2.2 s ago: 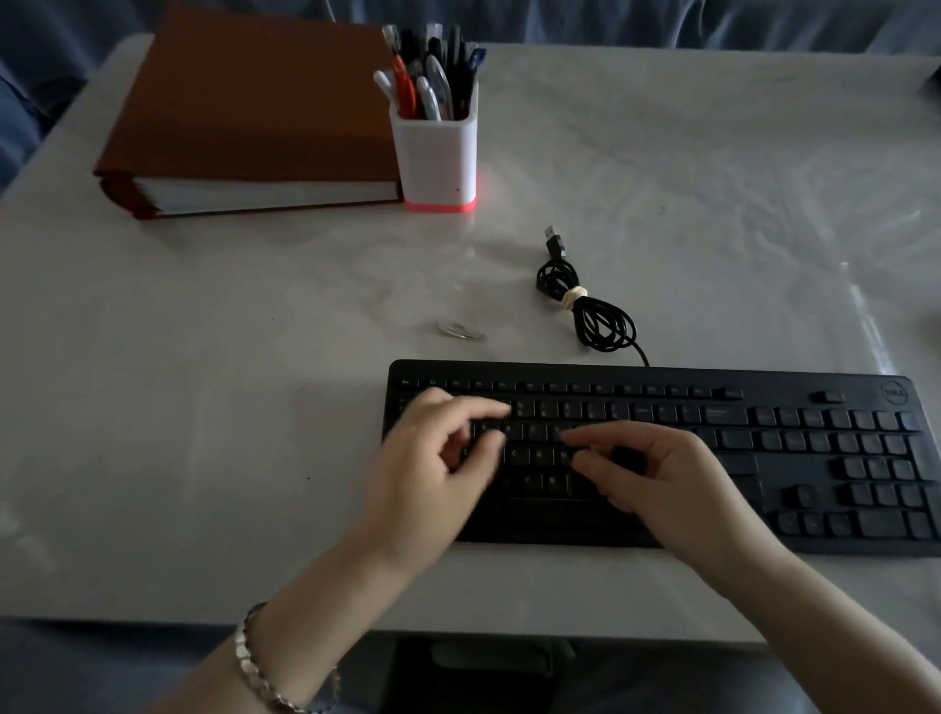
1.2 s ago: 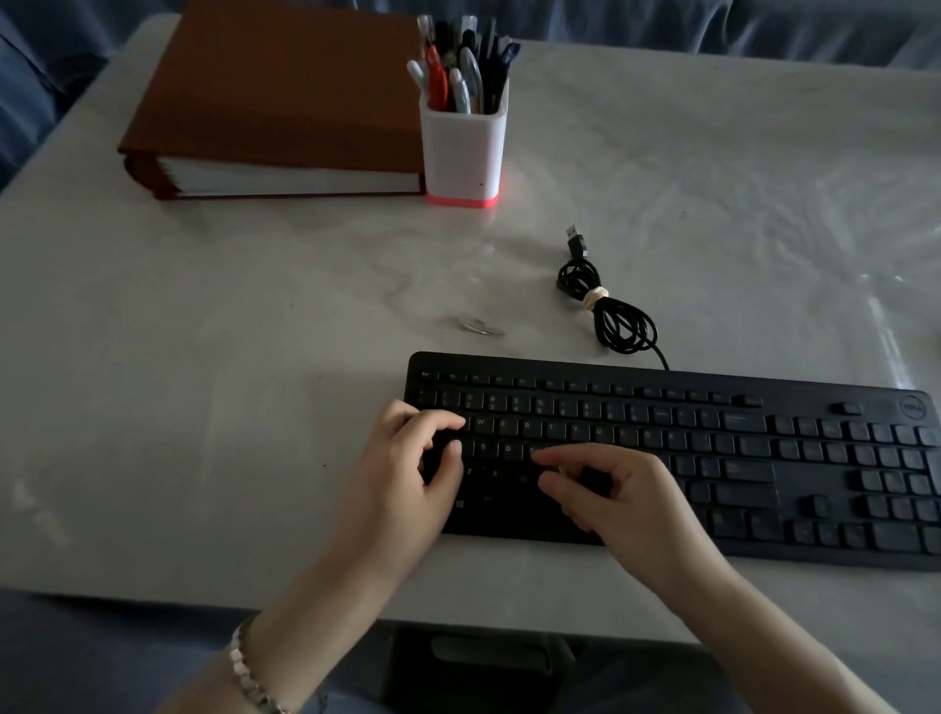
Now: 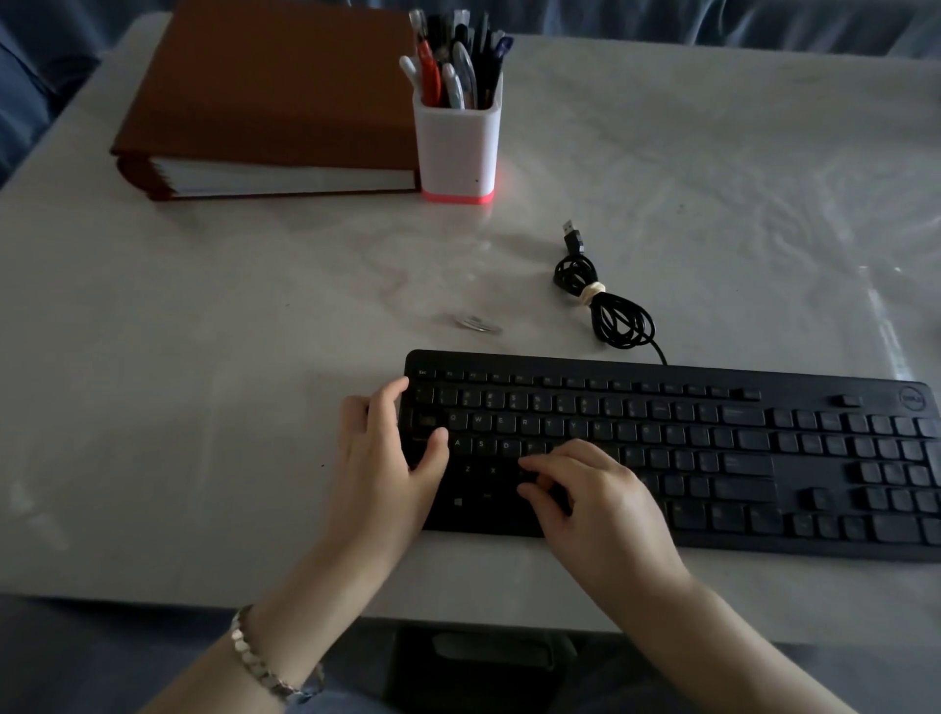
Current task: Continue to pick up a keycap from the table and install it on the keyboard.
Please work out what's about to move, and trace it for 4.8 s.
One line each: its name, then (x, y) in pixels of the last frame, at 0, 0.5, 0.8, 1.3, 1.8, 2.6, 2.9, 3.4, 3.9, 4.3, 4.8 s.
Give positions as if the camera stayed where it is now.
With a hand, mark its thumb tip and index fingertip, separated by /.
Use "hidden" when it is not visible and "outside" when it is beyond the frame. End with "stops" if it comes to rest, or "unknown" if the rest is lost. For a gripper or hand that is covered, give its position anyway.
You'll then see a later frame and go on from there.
small black keycap: (525, 476) (520, 477) (519, 479) (522, 476) (520, 470) (511, 439) (567, 460) (641, 480) (603, 481) stops
left hand: (439, 426)/(405, 368) (438, 427)/(406, 371) (439, 425)/(408, 370) (440, 429)/(409, 371) (440, 423)/(405, 361) (520, 447)/(516, 426) (578, 480)/(559, 449) (471, 407)/(471, 382) (423, 427)/(422, 389) stops
right hand: (520, 491)/(512, 468) (512, 483)/(507, 457) (512, 475)/(508, 455) (517, 483)/(510, 471) (513, 471)/(505, 463) (542, 432)/(539, 415) (563, 483)/(543, 426) (636, 498)/(628, 472) (595, 496)/(586, 464) (582, 485)/(583, 478) (582, 487)/(581, 460)

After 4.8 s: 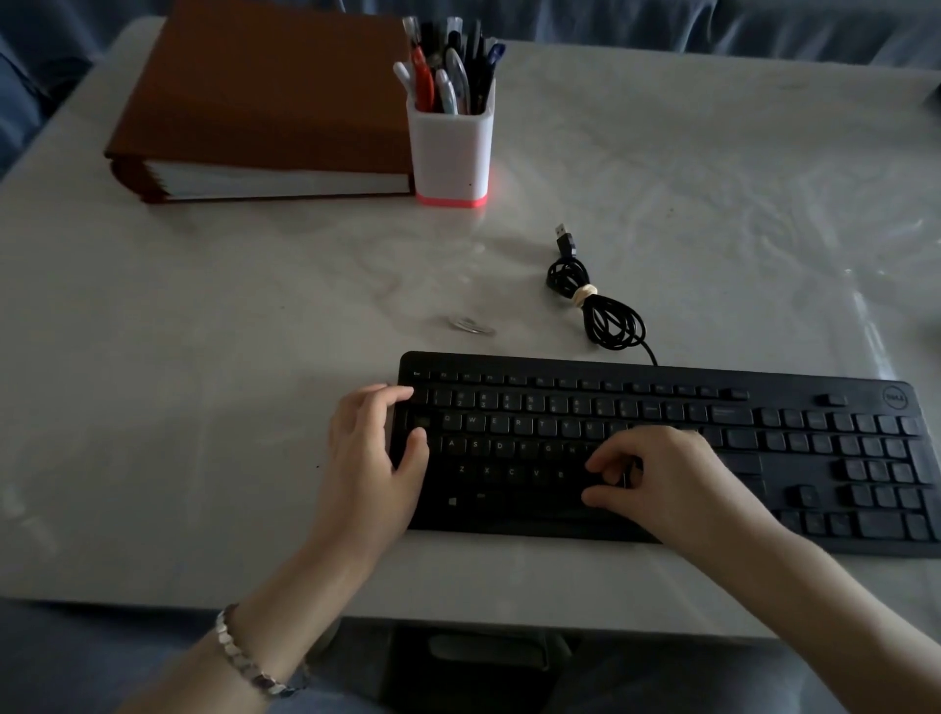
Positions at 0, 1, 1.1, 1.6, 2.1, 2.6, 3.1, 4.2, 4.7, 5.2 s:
wider black keycap: (419, 420) (419, 420) (419, 420) (419, 420) (419, 420) (428, 402) (421, 413) (430, 416) stops
left hand: (413, 429)/(411, 389) (415, 428)/(411, 387) (415, 428)/(410, 386) (418, 426)/(412, 387) (408, 423)/(412, 390) (418, 417)/(430, 364) (418, 426)/(418, 398) (417, 409)/(399, 399) stops
right hand: (575, 486)/(574, 459) (572, 484)/(574, 458) (571, 485)/(568, 460) (569, 478)/(577, 469) (534, 426)/(493, 406) (425, 425)/(430, 384) (427, 423)/(414, 397) (423, 417)/(418, 397) (412, 428)/(420, 399) (417, 418)/(419, 395)

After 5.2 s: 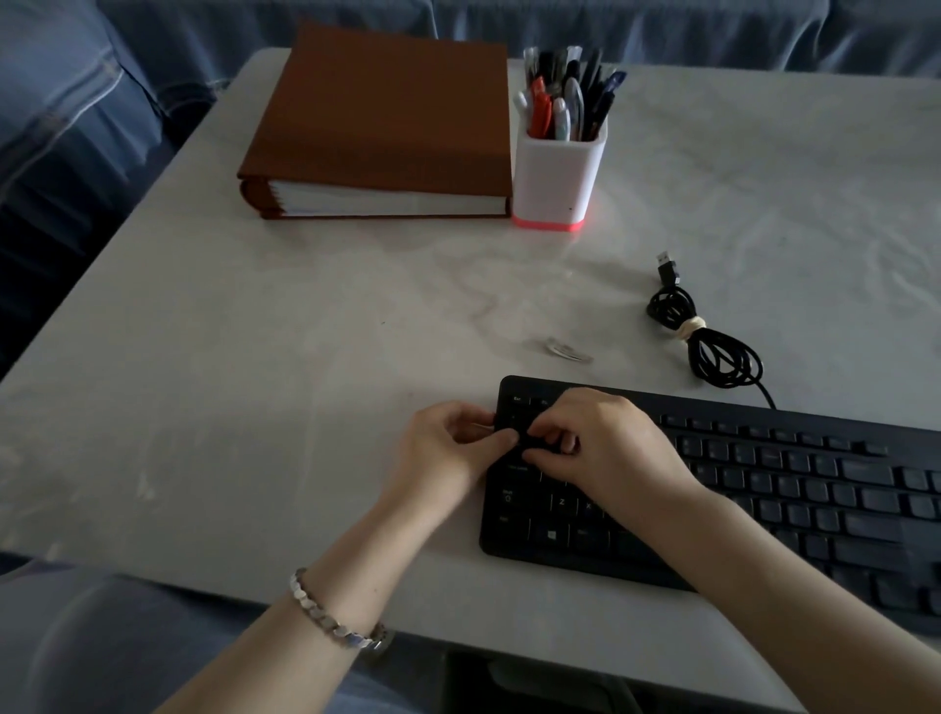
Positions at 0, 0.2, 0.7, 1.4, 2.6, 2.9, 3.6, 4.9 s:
wider black keycap: (525, 442) (524, 440) (522, 441) (559, 425) (523, 446) stops
left hand: (512, 432)/(503, 425) (511, 433)/(502, 425) (511, 431)/(502, 427) (502, 439)/(501, 422) (504, 444)/(504, 423) (499, 446)/(504, 425) (519, 445)/(503, 426) (515, 446)/(505, 425)
right hand: (517, 444)/(518, 421) (518, 445)/(517, 427) (518, 435)/(518, 413) (559, 440)/(563, 421) (519, 454)/(523, 431) (522, 454)/(527, 434) (517, 443)/(517, 420) (515, 447)/(508, 440)

